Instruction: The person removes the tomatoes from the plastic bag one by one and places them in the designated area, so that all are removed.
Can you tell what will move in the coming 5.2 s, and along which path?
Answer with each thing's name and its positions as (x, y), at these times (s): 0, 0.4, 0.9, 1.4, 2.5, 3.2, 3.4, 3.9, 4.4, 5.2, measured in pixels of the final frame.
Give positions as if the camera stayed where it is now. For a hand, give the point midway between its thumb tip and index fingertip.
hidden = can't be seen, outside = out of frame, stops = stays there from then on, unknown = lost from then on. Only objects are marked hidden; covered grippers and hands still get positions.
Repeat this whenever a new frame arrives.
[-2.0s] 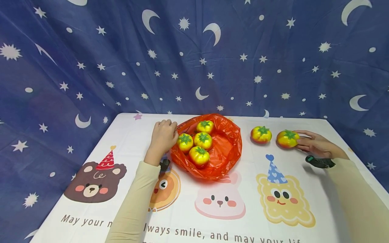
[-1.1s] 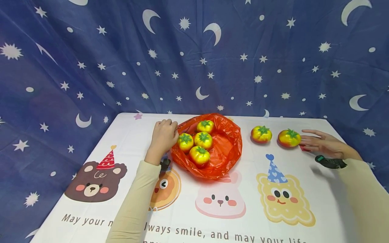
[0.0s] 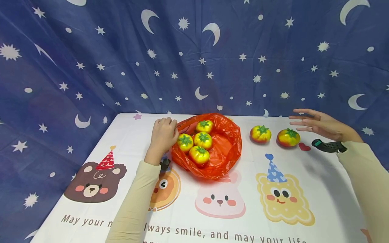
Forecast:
yellow-red toy tomato: (199, 155) (199, 155) (199, 155) (199, 155) (199, 155) (199, 155) (199, 155) (199, 155) (202, 156) (208, 156)
right hand: (296, 117) (274, 114) (249, 115) (230, 122) (209, 142) (210, 152) (208, 154) (206, 156) (209, 155) (213, 153)

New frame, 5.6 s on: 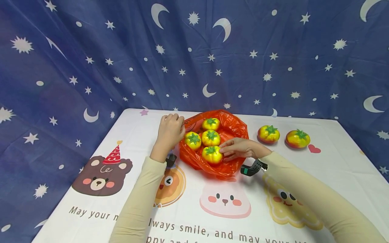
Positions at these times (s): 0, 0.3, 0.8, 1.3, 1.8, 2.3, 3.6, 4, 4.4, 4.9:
yellow-red toy tomato: (212, 155) (212, 155) (213, 155) (217, 154) (220, 153) (223, 150) (245, 127) (259, 122) (271, 118) (288, 115)
right hand: (218, 151) (216, 152) (217, 152) (219, 149) (222, 146) (224, 143) (247, 121) (262, 116) (276, 112) (296, 111)

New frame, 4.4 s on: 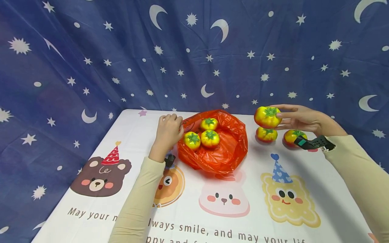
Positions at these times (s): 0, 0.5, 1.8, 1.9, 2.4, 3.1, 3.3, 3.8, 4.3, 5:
yellow-red toy tomato: (268, 117) (285, 115) (311, 121) (313, 121) (322, 124) (323, 131) (323, 134) (321, 138) (319, 141) (320, 142)
right hand: (274, 111) (293, 111) (318, 118) (320, 118) (329, 122) (330, 130) (329, 132) (328, 136) (327, 140) (328, 140)

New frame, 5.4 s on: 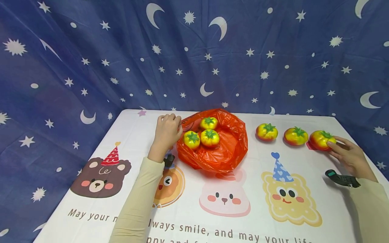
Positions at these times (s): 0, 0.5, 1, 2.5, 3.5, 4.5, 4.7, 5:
right hand: (331, 139) (333, 140) (335, 138) (331, 112) (289, 103) (243, 109) (235, 111) (227, 112)

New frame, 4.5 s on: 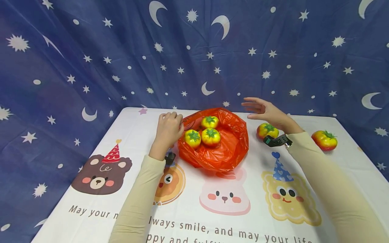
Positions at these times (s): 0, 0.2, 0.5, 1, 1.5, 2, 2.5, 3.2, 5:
right hand: (244, 108) (237, 110) (229, 111) (218, 117) (214, 123) (215, 127) (214, 131) (214, 134) (217, 136)

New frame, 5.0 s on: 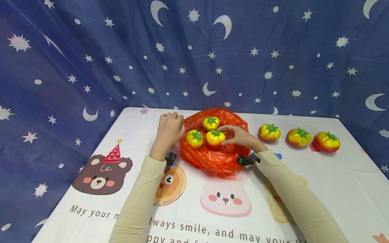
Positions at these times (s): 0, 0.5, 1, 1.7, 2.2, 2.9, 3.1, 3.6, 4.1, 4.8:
yellow-red toy tomato: (215, 139) (215, 139) (217, 140) (216, 140) (216, 142) (218, 138) (220, 135) (225, 130) (236, 120) (261, 115)
right hand: (218, 137) (218, 138) (220, 138) (219, 138) (218, 139) (221, 135) (222, 133) (227, 128) (240, 119) (265, 114)

